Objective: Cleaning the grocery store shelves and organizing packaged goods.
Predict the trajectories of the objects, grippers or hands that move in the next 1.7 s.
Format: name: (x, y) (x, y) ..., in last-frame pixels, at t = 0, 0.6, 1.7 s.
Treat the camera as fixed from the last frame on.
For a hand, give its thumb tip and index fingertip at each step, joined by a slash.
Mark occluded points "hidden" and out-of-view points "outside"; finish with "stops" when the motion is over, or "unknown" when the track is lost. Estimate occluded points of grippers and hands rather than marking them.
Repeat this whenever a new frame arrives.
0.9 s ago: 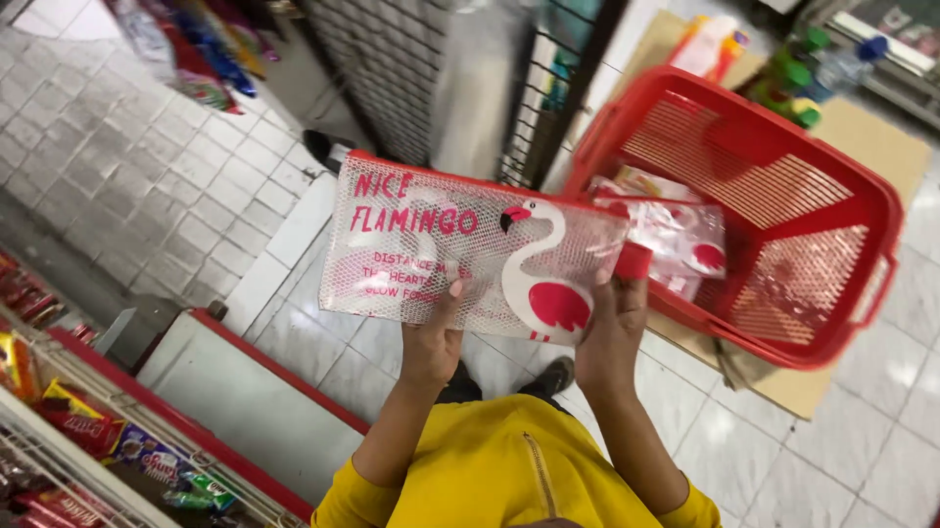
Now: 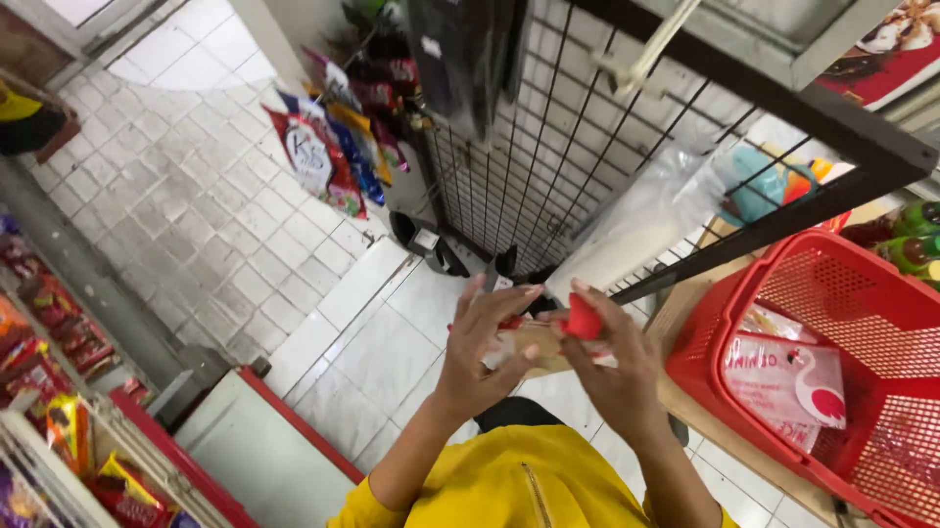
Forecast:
clear flamingo pencil pouch with red zipper: (535, 334) (556, 227) (536, 185)
left hand: (537, 340)/(525, 289) (562, 204)/(559, 183) (541, 155)/(546, 155)
right hand: (559, 330)/(581, 287) (569, 220)/(629, 154) (570, 139)/(616, 128)

